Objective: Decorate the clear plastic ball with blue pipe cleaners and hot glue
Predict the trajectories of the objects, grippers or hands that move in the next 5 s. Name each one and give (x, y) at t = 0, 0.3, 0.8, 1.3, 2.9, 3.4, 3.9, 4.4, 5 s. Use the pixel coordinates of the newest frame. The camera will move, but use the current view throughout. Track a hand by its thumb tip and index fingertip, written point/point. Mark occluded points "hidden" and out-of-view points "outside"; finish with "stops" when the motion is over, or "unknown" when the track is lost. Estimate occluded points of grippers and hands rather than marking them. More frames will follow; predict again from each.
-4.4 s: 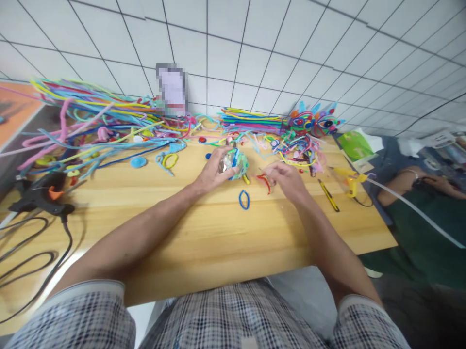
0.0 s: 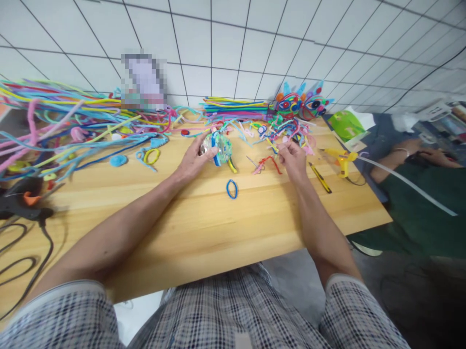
short red pipe cleaner: (272, 160) (272, 160) (272, 160) (272, 160) (272, 160) (266, 165) (280, 173) (266, 188) (292, 163)
left hand: (217, 149)/(212, 131) (219, 153)/(211, 131) (218, 153)/(214, 132) (217, 150)/(214, 133) (286, 225)/(293, 212) (265, 205)/(263, 210) (268, 190)/(262, 191) (277, 186)/(267, 194) (271, 183)/(264, 180)
right hand: (276, 142)/(279, 152) (275, 143)/(279, 153) (270, 148)/(273, 156) (267, 149)/(272, 156) (271, 223)/(270, 225) (267, 160)/(264, 163) (280, 158)/(284, 163) (273, 174)/(276, 178) (295, 150)/(297, 156)

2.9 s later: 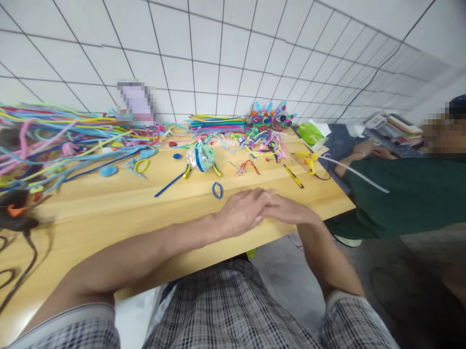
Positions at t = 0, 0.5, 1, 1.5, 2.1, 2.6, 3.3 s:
short red pipe cleaner: (251, 164) (247, 168) (254, 169) (242, 180) (262, 160) (257, 153) (238, 154)
left hand: (265, 214)/(270, 202) (247, 201)/(246, 205) (247, 185)/(243, 188) (254, 182)/(247, 190) (251, 182)/(245, 180) (252, 170)/(250, 174) (244, 197)/(247, 182)
right hand: (250, 211)/(251, 215) (248, 164)/(246, 167) (254, 158)/(259, 163) (249, 172)/(254, 176) (268, 153)/(270, 158) (263, 139)/(265, 147) (255, 192)/(253, 193)

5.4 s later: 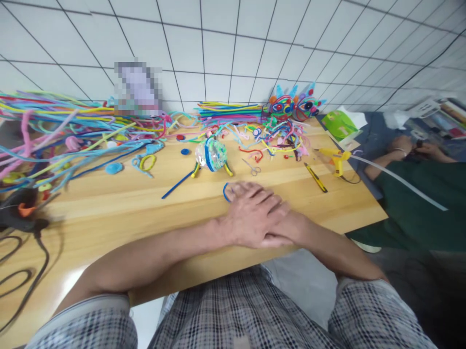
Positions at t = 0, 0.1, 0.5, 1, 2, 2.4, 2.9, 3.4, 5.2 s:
left hand: (292, 243)/(287, 212) (293, 238)/(278, 217) (258, 192)/(239, 214) (209, 165)/(200, 143) (213, 171)/(207, 148) (214, 172)/(207, 148) (214, 174)/(207, 148) (215, 173)/(206, 147) (220, 182)/(204, 144)

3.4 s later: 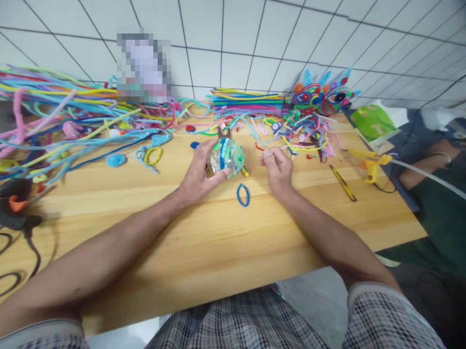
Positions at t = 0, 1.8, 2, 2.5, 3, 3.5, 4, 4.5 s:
clear plastic ball with blue pipe cleaner band: (226, 158) (234, 154) (236, 156) (228, 162) (227, 163) (230, 165) stops
yellow and black utility knife: (344, 183) (344, 183) (344, 183) (344, 183) (344, 183) (342, 176) (322, 158) (254, 163)
left hand: (230, 172)/(220, 141) (235, 184)/(219, 138) (236, 184)/(222, 141) (235, 179)/(223, 147) (232, 180)/(221, 145) (236, 184)/(228, 148) (237, 183)/(228, 150) (238, 182)/(233, 150)
right hand: (261, 151)/(258, 162) (251, 162)/(247, 148) (254, 159)/(245, 156) (244, 171)/(246, 161) (238, 173)/(234, 169) (340, 172)/(343, 174) (315, 162)/(318, 164) (255, 166)/(255, 179)

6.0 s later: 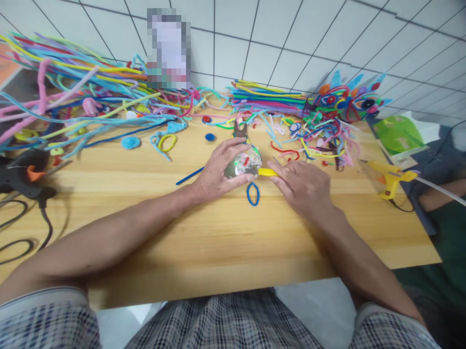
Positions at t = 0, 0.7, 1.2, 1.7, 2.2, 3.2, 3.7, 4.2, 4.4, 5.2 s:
yellow and black utility knife: (271, 173) (267, 174) (264, 175) (273, 178) (366, 187) (355, 195) stops
yellow hot glue gun: (393, 176) (393, 176) (393, 176) (393, 176) (393, 176) (324, 174) (284, 172) (284, 181) stops
left hand: (253, 180)/(252, 148) (252, 176)/(255, 150) (251, 173)/(250, 149) (251, 179)/(250, 148) (248, 176)/(246, 140) (247, 175)/(238, 139) (248, 176)/(242, 140) (246, 175)/(246, 138) (246, 177)/(249, 140) (249, 179)/(248, 141)
right hand: (271, 175)/(265, 166) (269, 176)/(264, 166) (265, 177)/(260, 169) (271, 178)/(265, 170) (361, 182)/(353, 189) unknown

